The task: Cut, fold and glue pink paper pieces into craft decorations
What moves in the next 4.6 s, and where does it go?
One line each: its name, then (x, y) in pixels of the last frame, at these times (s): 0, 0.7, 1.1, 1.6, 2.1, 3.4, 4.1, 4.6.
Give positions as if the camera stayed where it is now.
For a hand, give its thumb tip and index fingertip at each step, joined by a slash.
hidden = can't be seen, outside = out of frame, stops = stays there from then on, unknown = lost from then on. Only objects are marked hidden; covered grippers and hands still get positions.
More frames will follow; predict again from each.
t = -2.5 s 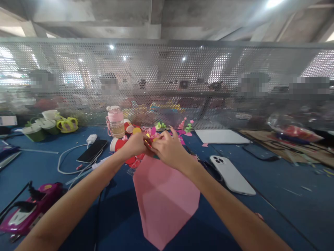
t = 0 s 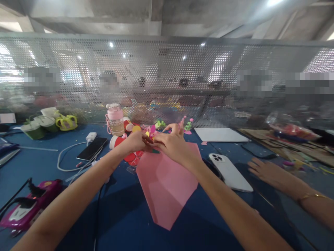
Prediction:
pink octagonal paper sheet: (167, 183) (167, 183) (170, 188) (169, 195) (170, 195) (174, 193) (172, 204) (170, 205)
left hand: (149, 151)/(153, 146) (154, 155)/(154, 147) (156, 158)/(156, 154) (165, 184)/(166, 179) outside/(190, 203) (150, 207)/(188, 216) (183, 235)/(195, 204) (182, 245)/(199, 235)
right hand: (153, 142)/(154, 146) (159, 144)/(160, 141) (164, 129)/(167, 132) (167, 160)/(164, 152) (174, 163)/(167, 154) (180, 165)/(172, 159) (171, 173)/(162, 158) (155, 182)/(150, 160)

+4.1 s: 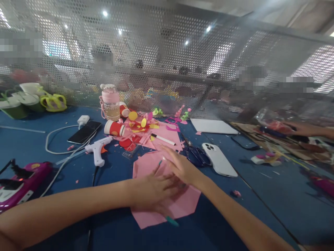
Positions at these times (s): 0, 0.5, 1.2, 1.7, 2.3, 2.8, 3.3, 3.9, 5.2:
left hand: (174, 213)/(187, 186) (172, 221)/(187, 212) (172, 218)/(187, 211) (172, 218)/(188, 211) (172, 218)/(188, 211) (172, 217)/(187, 211) (171, 218)/(187, 211) (172, 218)/(188, 212) (168, 235)/(188, 217)
right hand: (166, 158)/(157, 145) (149, 167)/(145, 146) (148, 168)/(147, 143) (148, 173)/(148, 146) (147, 165)/(148, 141) (155, 164)/(151, 144) (150, 163)/(149, 143) (150, 166)/(150, 142) (152, 168)/(150, 142)

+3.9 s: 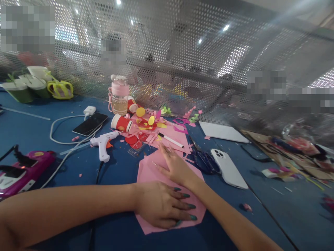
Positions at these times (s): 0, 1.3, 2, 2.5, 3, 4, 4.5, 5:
left hand: (178, 224)/(194, 219) (173, 242)/(195, 225) stops
right hand: (155, 165)/(158, 141) (158, 168)/(159, 141) (158, 168)/(159, 140) (156, 169)/(157, 143) (153, 168)/(155, 142) (151, 166)/(158, 138) (155, 169)/(158, 141) (171, 151)/(172, 148)

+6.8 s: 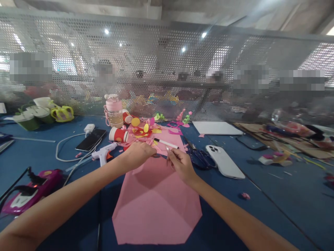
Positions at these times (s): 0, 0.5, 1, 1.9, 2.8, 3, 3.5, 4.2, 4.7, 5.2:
pink octagonal paper sheet: (158, 197) (158, 200) (159, 203) (162, 208) (164, 212) (164, 212) (165, 213) (163, 213) stops
left hand: (152, 154)/(150, 157) (151, 155)/(152, 159) (156, 160)/(152, 161) (157, 166)/(155, 165) (157, 173)/(153, 169) (156, 173)/(153, 168) (156, 170)/(156, 168) (156, 173)/(155, 169) (158, 175)/(154, 170) (157, 176)/(154, 171)
right hand: (167, 149)/(169, 162) (165, 151)/(169, 163) (165, 152)/(168, 164) (165, 156)/(168, 164) (163, 158)/(168, 165) (161, 159)/(167, 165) (163, 159)/(170, 167) (161, 160)/(169, 169) (161, 161)/(168, 169) (160, 162)/(165, 169)

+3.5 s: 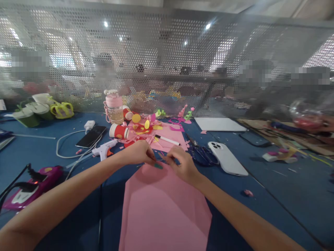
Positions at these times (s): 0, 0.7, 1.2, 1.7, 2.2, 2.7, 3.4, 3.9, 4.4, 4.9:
pink octagonal paper sheet: (165, 209) (164, 209) (164, 210) (162, 210) (164, 211) (166, 211) (169, 212) (171, 212) stops
left hand: (157, 166)/(157, 164) (157, 170)/(156, 166) (159, 172)/(155, 166) (158, 173)/(155, 168) (153, 169)/(157, 163) (154, 170)/(156, 167) (153, 169)/(156, 162) (154, 171)/(156, 165) (153, 170)/(155, 164) (156, 172)/(157, 164)
right hand: (164, 155)/(171, 164) (162, 157)/(170, 166) (162, 158)/(169, 166) (161, 159)/(165, 166) (156, 162)/(158, 166) (158, 161)/(160, 165) (162, 162)/(158, 164) stops

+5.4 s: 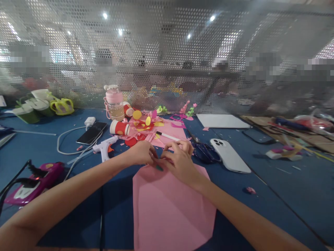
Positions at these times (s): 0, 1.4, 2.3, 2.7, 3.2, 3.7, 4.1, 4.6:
pink octagonal paper sheet: (173, 206) (175, 205) (117, 110) (125, 111) (169, 155) (169, 167) stops
white hot glue gun: (105, 146) (105, 146) (101, 154) (171, 150) (199, 133) (172, 149) stops
left hand: (158, 168)/(157, 162) (152, 171)/(154, 167) (95, 112)/(100, 105) (110, 110)/(106, 106) (148, 144)/(143, 140) (150, 157)/(144, 151) stops
right hand: (160, 158)/(160, 161) (157, 157)/(159, 158) (104, 164)/(106, 149) (169, 160)/(163, 151) (184, 138)/(184, 146) (162, 152)/(165, 155) (162, 151)/(166, 158) (161, 153)/(168, 159)

